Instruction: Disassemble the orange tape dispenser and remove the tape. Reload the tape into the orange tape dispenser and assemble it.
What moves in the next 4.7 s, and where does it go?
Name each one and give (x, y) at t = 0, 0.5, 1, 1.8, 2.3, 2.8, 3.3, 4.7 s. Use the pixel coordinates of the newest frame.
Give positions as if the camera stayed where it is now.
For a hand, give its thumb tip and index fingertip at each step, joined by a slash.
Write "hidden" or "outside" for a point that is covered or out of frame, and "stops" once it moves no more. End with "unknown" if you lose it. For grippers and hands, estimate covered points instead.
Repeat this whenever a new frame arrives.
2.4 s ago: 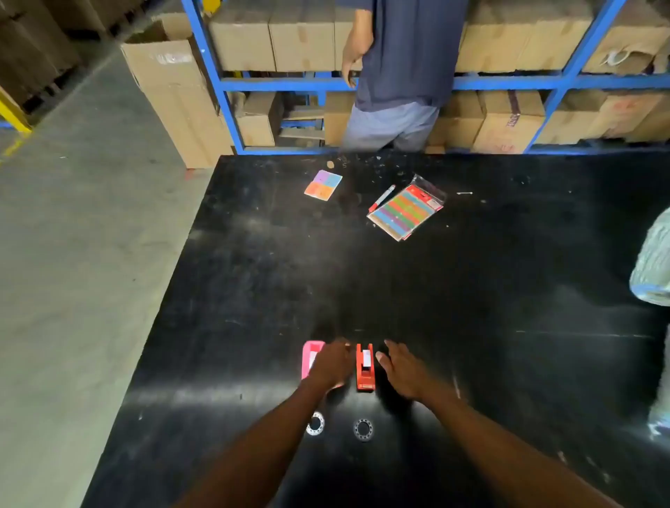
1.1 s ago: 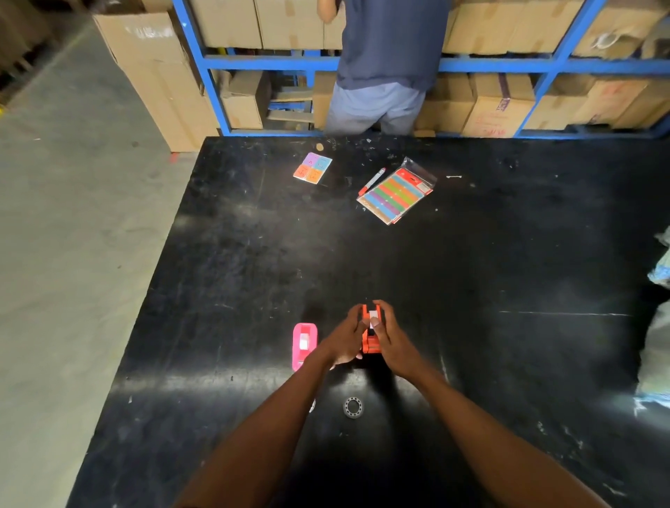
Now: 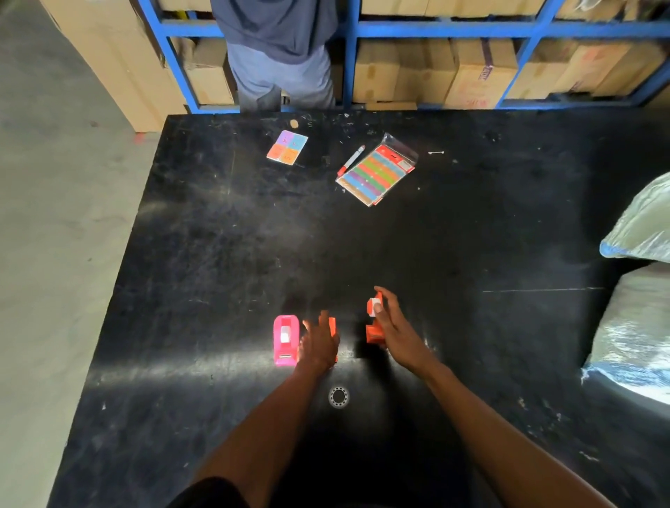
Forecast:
orange tape dispenser body: (375, 323) (376, 333) (394, 346) (399, 355) (395, 373) (384, 384) (374, 392) (368, 344)
orange dispenser side cover: (332, 329) (337, 370) (337, 370) (337, 370) (337, 370) (337, 370) (337, 370) (334, 327)
small clear tape roll: (373, 307) (372, 311) (379, 328) (380, 390) stops
small clear tape roll: (338, 397) (338, 397) (338, 397) (343, 397) (346, 397) (353, 378) (355, 377) (364, 330)
left hand: (335, 334)/(322, 312) (360, 308)/(369, 312) (379, 328)/(385, 331) (383, 402)/(365, 370) (356, 405)/(346, 386) (365, 389)/(352, 368) (369, 391)/(359, 366) (339, 337)/(323, 320)
right hand: (375, 303)/(372, 288) (372, 317)/(373, 291) (387, 339)/(390, 309) (399, 336)/(394, 318) (393, 355)/(389, 337) (381, 366)/(377, 349) (369, 374)/(364, 349) (374, 325)/(364, 313)

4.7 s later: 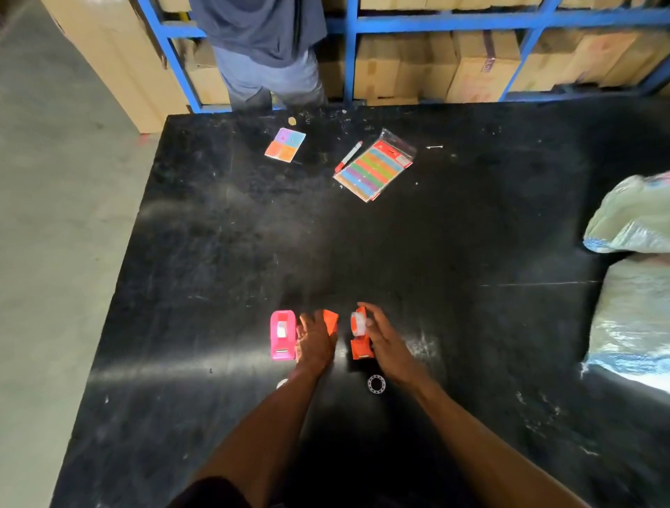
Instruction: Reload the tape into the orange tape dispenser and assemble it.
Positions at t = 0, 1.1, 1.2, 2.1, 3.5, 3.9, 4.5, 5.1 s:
orange tape dispenser body: (361, 337) (357, 343) (356, 347) (344, 353) (341, 332) (335, 331) (335, 343) (329, 333)
orange dispenser side cover: (330, 322) (340, 355) (339, 362) (332, 367) (329, 338) (322, 336) (322, 346) (315, 337)
small clear tape roll: (358, 324) (353, 340) (351, 346) (340, 355) (337, 326) (329, 322) (331, 335) (324, 326)
left hand: (336, 331)/(320, 315) (346, 344)/(347, 321) (343, 352)/(347, 326) (338, 366)/(336, 325) (333, 354)/(332, 306) (326, 353)/(326, 304) (329, 363)/(324, 312) (321, 353)/(317, 305)
right hand: (368, 319)/(358, 307) (361, 329)/(352, 316) (359, 332)/(349, 321) (353, 339)/(343, 325) (347, 313)/(339, 303) (341, 313)/(334, 294) (336, 326)/(334, 320) (333, 367)/(335, 365)

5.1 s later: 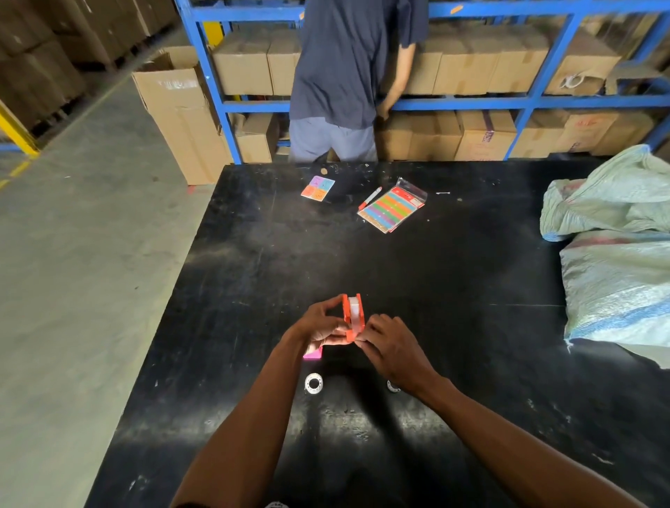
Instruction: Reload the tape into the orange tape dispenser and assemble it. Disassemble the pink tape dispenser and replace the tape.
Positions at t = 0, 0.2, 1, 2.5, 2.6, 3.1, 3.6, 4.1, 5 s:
orange tape dispenser body: (356, 322) (358, 322) (365, 331) stops
orange dispenser side cover: (347, 316) (349, 318) (357, 325) stops
small clear tape roll: (354, 308) (356, 309) (364, 318) (365, 324) stops
small clear tape roll: (312, 328) (312, 328) (312, 328) (314, 331) (315, 331) (316, 328) (313, 329) (311, 335) (328, 373)
small clear tape spindle: hidden hidden hidden hidden hidden hidden (302, 332) (295, 338) (284, 346)
left hand: (350, 334)/(346, 300) (352, 334)/(347, 301) (362, 338)/(364, 326) (314, 360)/(311, 313) (311, 360)/(309, 314) (304, 334)/(312, 325) (304, 331)/(306, 327) (295, 337)/(298, 335) (283, 349)/(287, 344)
right hand: (361, 339)/(362, 341) (363, 341)/(364, 342) (375, 327)/(367, 328) (316, 330)/(316, 326) (312, 330)/(313, 322) (314, 326)/(313, 323) (308, 333)/(310, 325) (295, 341)/(302, 327) (305, 399)/(317, 370)

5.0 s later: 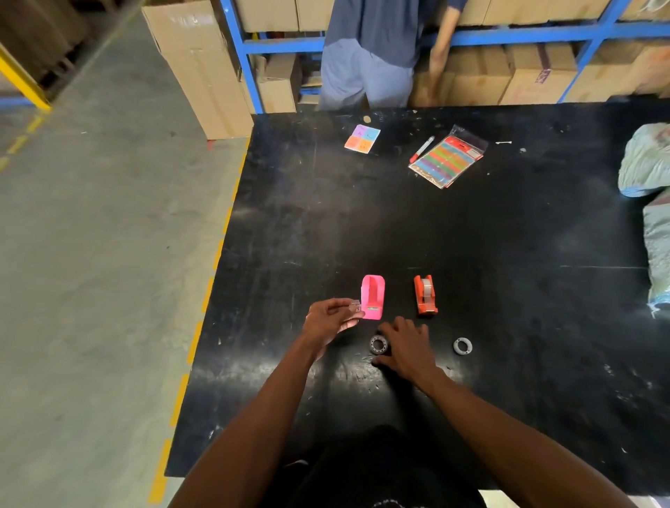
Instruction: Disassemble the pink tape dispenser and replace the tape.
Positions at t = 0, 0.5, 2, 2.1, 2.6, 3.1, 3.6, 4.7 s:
small clear tape roll: (379, 345) (369, 319) (374, 288) stops
small clear tape roll: (392, 335) (399, 353) stops
left hand: (354, 311)/(358, 306) (361, 321)/(365, 316) (362, 296)/(360, 276) (366, 302)/(365, 278) (365, 302)/(372, 280) stops
right hand: (373, 360)/(382, 332) (368, 330)/(371, 312) (375, 295)/(374, 279) (375, 297)/(375, 280) (381, 290)/(379, 285) (375, 290)/(372, 278) (378, 279)/(377, 283) (383, 324)/(381, 317)

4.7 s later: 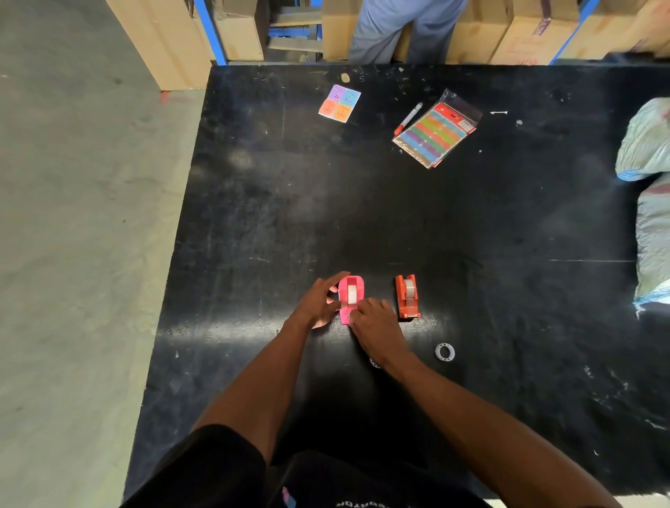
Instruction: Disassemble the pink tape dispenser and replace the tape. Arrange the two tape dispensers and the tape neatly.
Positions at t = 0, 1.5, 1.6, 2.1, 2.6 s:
small clear tape roll: (445, 352) (396, 353) (369, 340) (313, 306) (313, 299)
small clear tape roll: (375, 362) (348, 348) (321, 333) (290, 306) (292, 302)
left hand: (342, 305)/(349, 276) (358, 357)/(361, 337) (327, 346)/(330, 326) (292, 314)/(293, 295) (296, 310)/(295, 292)
right hand: (361, 331)/(359, 324) (393, 362)/(390, 346) (364, 349)/(364, 336) (313, 311)/(314, 295) (318, 305)/(316, 294)

